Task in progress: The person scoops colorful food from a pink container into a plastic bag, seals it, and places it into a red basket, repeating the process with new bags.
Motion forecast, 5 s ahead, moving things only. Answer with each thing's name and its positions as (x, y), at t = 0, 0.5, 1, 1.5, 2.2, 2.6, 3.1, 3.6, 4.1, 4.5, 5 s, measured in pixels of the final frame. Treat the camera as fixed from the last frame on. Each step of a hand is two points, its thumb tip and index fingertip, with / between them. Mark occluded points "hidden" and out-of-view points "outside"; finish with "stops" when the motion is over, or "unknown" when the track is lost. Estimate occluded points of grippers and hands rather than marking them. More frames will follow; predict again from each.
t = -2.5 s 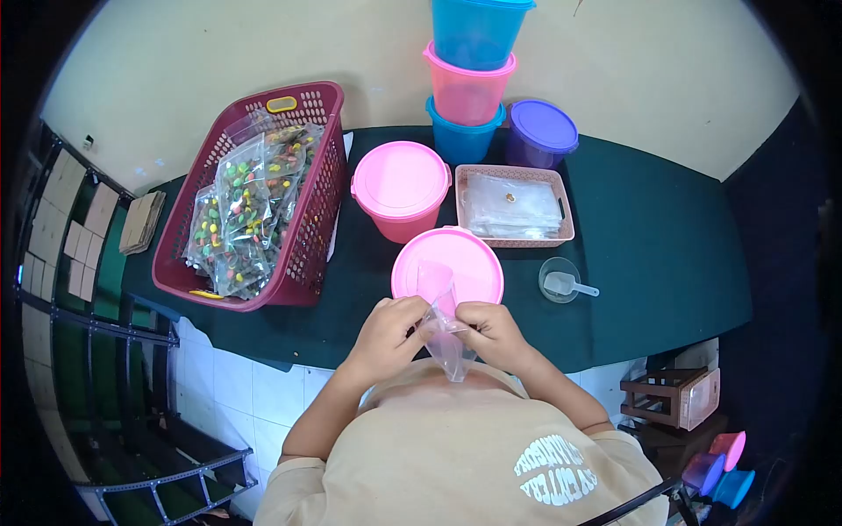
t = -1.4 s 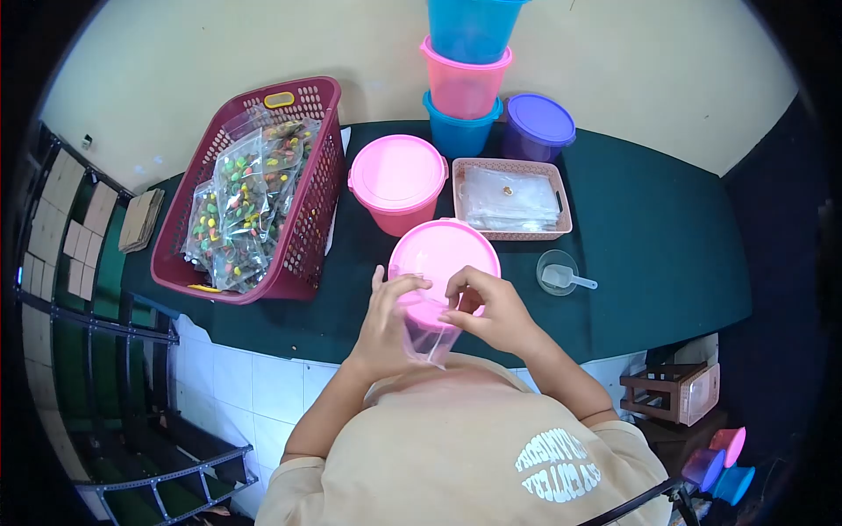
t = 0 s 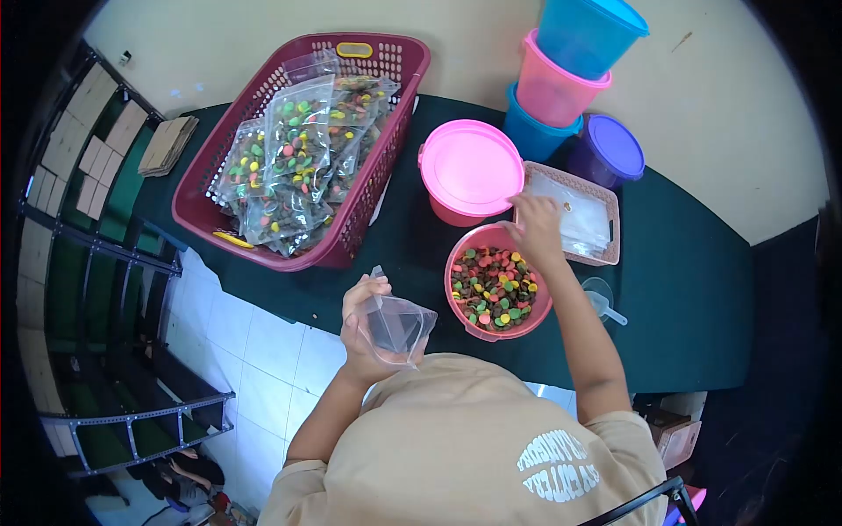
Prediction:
clear zip plastic bag: (396, 329) (457, 295) (479, 294) (431, 301) (469, 315) (481, 317) (445, 322) (492, 318) (503, 314) (498, 325) (447, 295)
pink container of colorful food: (497, 283) (497, 283) (497, 283) (497, 283) (535, 293) (547, 294) (528, 288) stops
small translucent plastic scoop: (604, 308) (604, 308) (607, 303) (560, 296) (541, 307) (540, 302) (559, 292) (562, 296) (572, 294) (536, 327) (579, 277)
left hand: (427, 342)/(349, 316) (483, 322)/(438, 267) (497, 313)/(465, 268) (445, 308)/(431, 245) (491, 320)/(476, 257) (503, 331)/(493, 264) (470, 340)/(453, 273) (495, 339)/(503, 266) (504, 338)/(518, 262) (528, 375)/(506, 239) (472, 320)/(445, 231)
right hand: (506, 222)/(512, 201) (607, 328)/(625, 325) (625, 308)/(620, 311) (557, 301)/(561, 297) (550, 305)/(552, 301) (548, 304)/(550, 303) (569, 291)/(572, 288) (578, 280)/(582, 277) (575, 276)/(582, 269) (539, 346)/(540, 334) (577, 267)/(581, 259)

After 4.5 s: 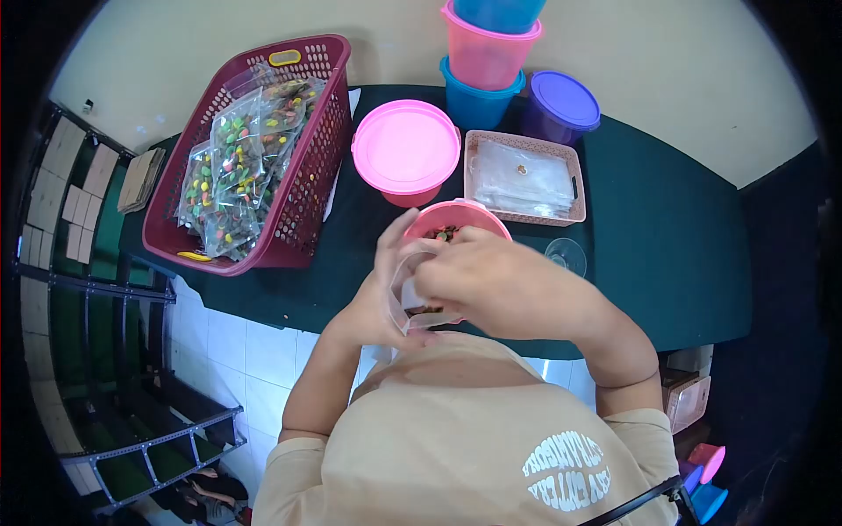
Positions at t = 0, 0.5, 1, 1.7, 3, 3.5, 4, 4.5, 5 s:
clear zip plastic bag: (405, 297) (369, 275) (398, 292) (407, 289) (391, 285) (423, 294) (430, 295) (400, 303) (408, 297)
pink container of colorful food: (458, 226) (458, 226) (465, 257) (468, 247) (449, 267) stops
small translucent plastic scoop: (416, 292) (491, 235) (467, 247) (452, 266) (485, 251) (477, 266) (473, 271) (426, 267) (446, 253)
left hand: (447, 348)/(407, 207) (398, 297)/(360, 212) (416, 277)/(386, 226) (405, 261)/(397, 214) (409, 307)/(382, 229) (436, 318)/(425, 240) (447, 319)/(433, 233) (363, 346)/(450, 202) (413, 312)/(442, 193)
right hand: (444, 315)/(438, 300) (506, 225)/(511, 216) (485, 264)/(487, 255) (471, 275)/(479, 270) (520, 233)/(530, 228) (511, 241)/(524, 237) (498, 243)/(515, 234) (439, 221)/(458, 193) (476, 203)/(498, 194)

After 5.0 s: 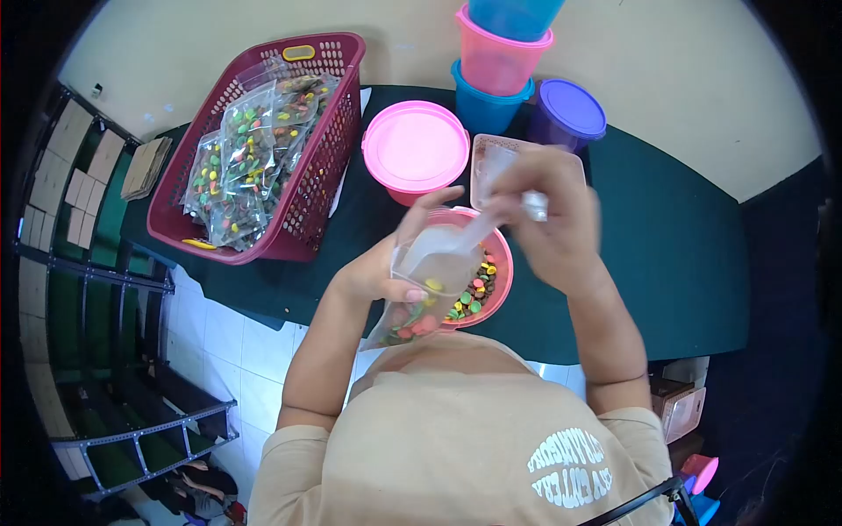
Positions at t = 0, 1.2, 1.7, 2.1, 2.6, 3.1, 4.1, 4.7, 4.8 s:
clear zip plastic bag: (418, 289) (330, 307) (338, 286) (354, 277) (360, 265) (415, 267) (447, 290) (449, 299) (449, 300)
round pink lid: (416, 146) (413, 144) (454, 253) (454, 266) (455, 254) (455, 247) stops
small translucent plastic scoop: (458, 247) (577, 273) stops
left hand: (424, 303)/(454, 191) (345, 324)/(323, 246) (351, 300)/(338, 225) (364, 294)/(364, 217) (358, 299)/(345, 192) (390, 286)/(387, 219) (400, 275)/(396, 270) (404, 279)/(402, 277) (405, 279)/(403, 276)
right hand: (491, 199)/(513, 191) (421, 197)/(420, 181) (459, 319)/(460, 311) (441, 332)/(449, 323) (427, 322)/(434, 298) (450, 270)/(455, 247) (495, 283)/(492, 263) (498, 288)/(499, 280) (500, 289)/(499, 281)

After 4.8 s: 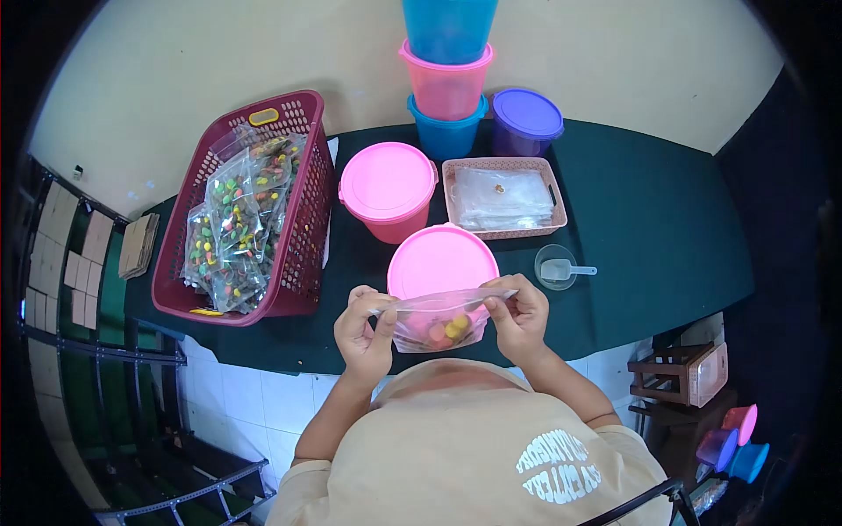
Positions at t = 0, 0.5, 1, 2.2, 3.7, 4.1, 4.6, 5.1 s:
clear zip plastic bag: (439, 321) (442, 315) (442, 315) (448, 320) (477, 298) (483, 315) (430, 282) (424, 172)
left hand: (396, 310)/(394, 308) (404, 308)/(401, 305) (410, 313)/(404, 309) (446, 318)/(439, 313) (453, 315)/(466, 290) (458, 330)/(459, 315) (346, 277)/(367, 260) (228, 309)/(236, 280)
right hand: (483, 301)/(481, 295) (475, 302)/(473, 295) (469, 310)/(468, 298) (451, 322)/(448, 307) (475, 291)/(490, 273) (505, 314)/(511, 309) (467, 345)/(456, 279) (426, 213)/(413, 202)

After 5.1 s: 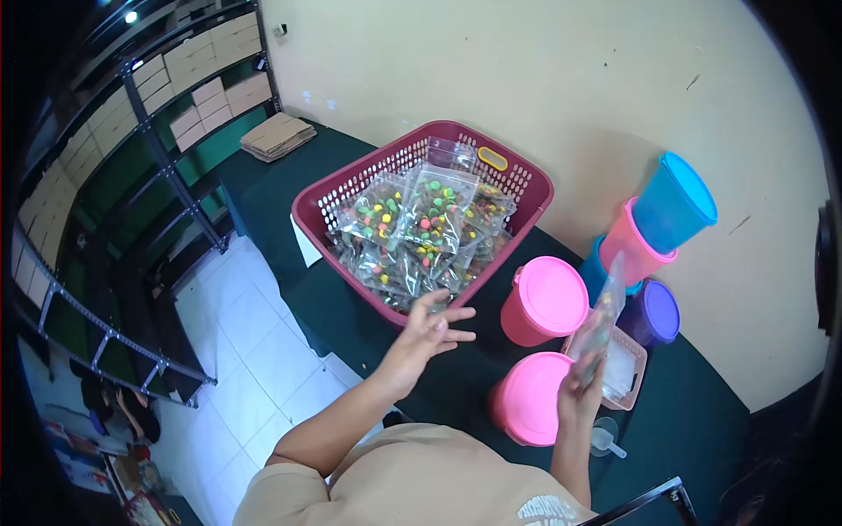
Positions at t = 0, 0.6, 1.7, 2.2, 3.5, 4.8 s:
clear zip plastic bag: (601, 320) (417, 160) (443, 211) stops
round pink lid: (541, 398) (541, 398) (547, 395) (571, 387) (558, 300) (558, 300)
left hand: (442, 317)/(447, 293) (382, 185)/(389, 178) (547, 341)/(546, 330) (513, 351)/(511, 341) (509, 377)/(512, 366) (513, 375)/(510, 356)
right hand: (603, 356)/(594, 340) (423, 174)/(427, 176) (525, 442)/(533, 433) (569, 433)/(578, 429) (588, 381)/(585, 377) (625, 355)/(623, 356)

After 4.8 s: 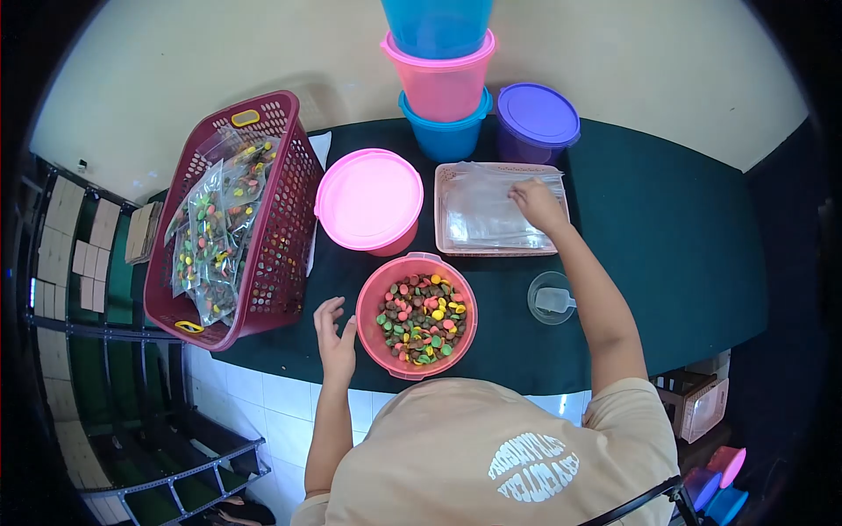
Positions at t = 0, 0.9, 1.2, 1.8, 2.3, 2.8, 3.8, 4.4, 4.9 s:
pink container of colorful food: (417, 316) (417, 316) (417, 316) (417, 316) (417, 316) (417, 316) (451, 314) (428, 316) (405, 324)
small translucent plastic scoop: (558, 301) (558, 301) (558, 301) (558, 301) (558, 301) (564, 300) (477, 323) (432, 317) (439, 322)
clear zip plastic bag: (507, 200) (412, 362) (408, 362) (405, 389) (342, 405) (328, 353) (381, 345) (352, 353) (345, 354)
left hand: (352, 318)/(339, 300) (379, 356)/(385, 346) (414, 413)/(367, 325) (442, 426)/(381, 411) (385, 410)/(304, 404) (351, 374)/(329, 308) (383, 331)/(397, 270) (364, 347)/(365, 284) (370, 365)/(349, 308)
right hand: (514, 195)/(515, 195) (453, 362)/(447, 354) (438, 379)/(452, 377) (412, 398)/(432, 402) (548, 305)/(564, 287) (577, 309)/(584, 309) (482, 322)/(495, 318) (445, 326)/(452, 332) (464, 325)/(467, 327)

